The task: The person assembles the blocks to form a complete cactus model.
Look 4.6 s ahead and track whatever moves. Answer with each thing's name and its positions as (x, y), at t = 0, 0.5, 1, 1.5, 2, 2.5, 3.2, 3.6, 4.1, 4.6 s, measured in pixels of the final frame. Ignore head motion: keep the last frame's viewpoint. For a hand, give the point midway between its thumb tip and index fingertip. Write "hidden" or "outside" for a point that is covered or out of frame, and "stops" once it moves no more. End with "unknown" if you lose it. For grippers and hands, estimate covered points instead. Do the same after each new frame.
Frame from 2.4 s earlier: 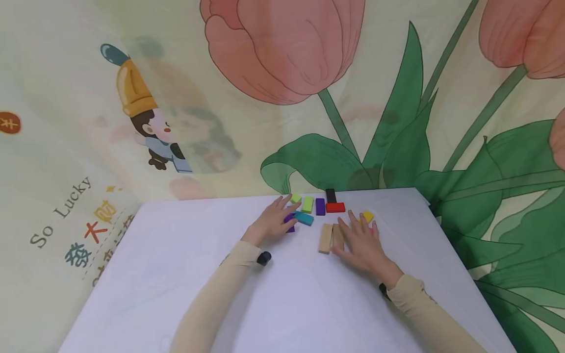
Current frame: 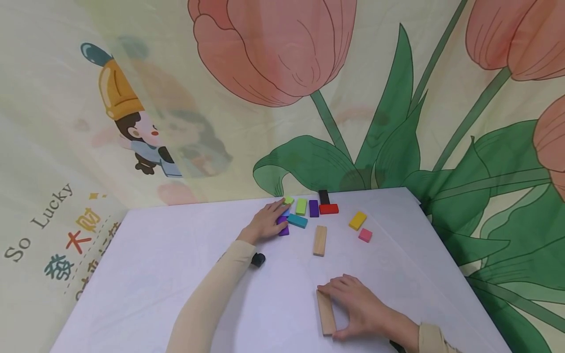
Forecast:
long natural wood block: (320, 240) (320, 240) (320, 240) (320, 240) (320, 240) (322, 249) (323, 272) stops
right hand: (320, 313) (323, 318) (323, 321) (326, 261) (319, 241) (320, 251) (319, 273) stops

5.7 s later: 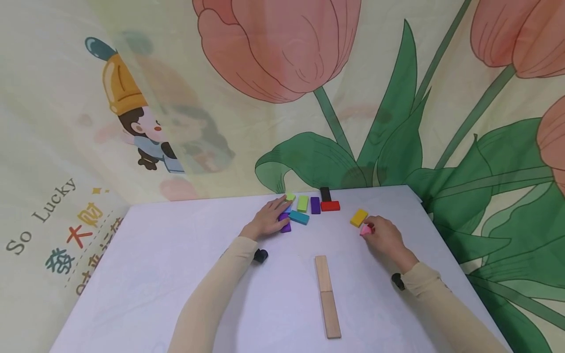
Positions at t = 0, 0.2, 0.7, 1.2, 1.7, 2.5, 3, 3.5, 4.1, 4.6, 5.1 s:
small pink block: (365, 230) (363, 232) (324, 242) (319, 246) (320, 249) stops
yellow block: (358, 217) (358, 217) (358, 217) (358, 217) (358, 217) (358, 217) (358, 218) (350, 217) (315, 232) stops
right hand: (364, 230) (361, 231) (324, 238) (316, 242) (317, 245) (322, 237) (360, 217) (352, 212) (315, 228) stops

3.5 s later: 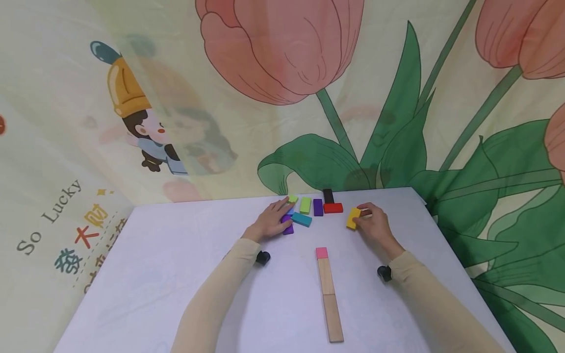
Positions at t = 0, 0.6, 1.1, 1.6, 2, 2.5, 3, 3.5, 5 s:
yellow block: (353, 219) (318, 234) stops
dark purple block: (318, 207) (318, 207) (318, 207) (318, 207) (318, 207) (318, 207) (317, 208) (316, 210) (316, 220)
right hand: (355, 214) (317, 230) (318, 231) (318, 233) (318, 234) (321, 204) (316, 207) (317, 206) (316, 216)

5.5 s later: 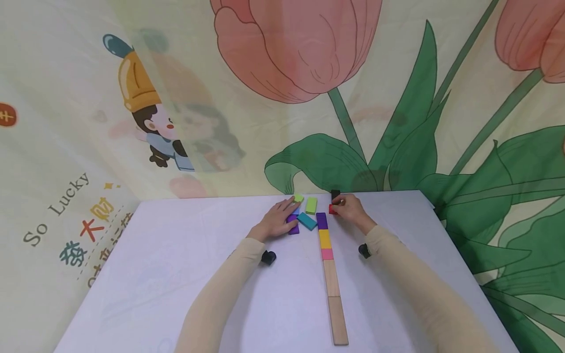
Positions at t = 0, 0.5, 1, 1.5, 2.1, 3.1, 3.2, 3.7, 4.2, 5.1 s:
right hand: (331, 206) (335, 209) (336, 209) (337, 208) (338, 210) (338, 209) (338, 209) (315, 203) (305, 205) (310, 196)

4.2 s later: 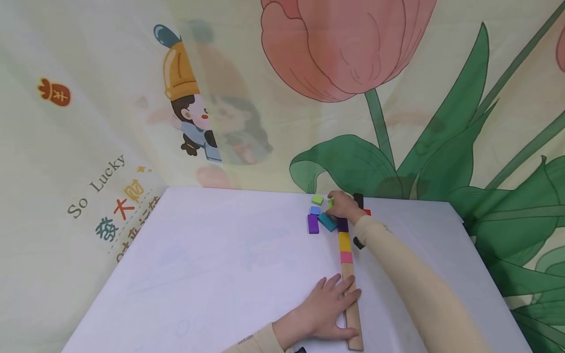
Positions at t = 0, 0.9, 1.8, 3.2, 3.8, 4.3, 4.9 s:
lime green rectangular block: (330, 205) (333, 206) (372, 257) (366, 271) stops
small light blue block: (315, 210) (315, 210) (315, 210) (315, 210) (315, 210) (314, 208) (326, 203)
right hand: (327, 205) (333, 197) (373, 256) (364, 259) (323, 216) (312, 208) (326, 198)

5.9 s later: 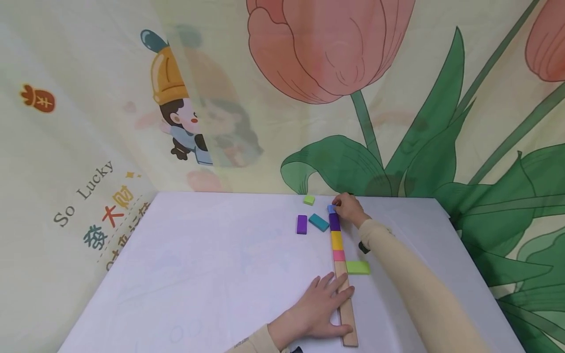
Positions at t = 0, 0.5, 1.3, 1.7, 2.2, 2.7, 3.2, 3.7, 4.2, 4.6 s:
red block: hidden hidden (353, 213) (355, 214) (362, 222) (367, 239) (366, 246) (367, 249) stops
right hand: (333, 207) (333, 208) (347, 204) (355, 213) (361, 219) (363, 233) (363, 242) (364, 246) stops

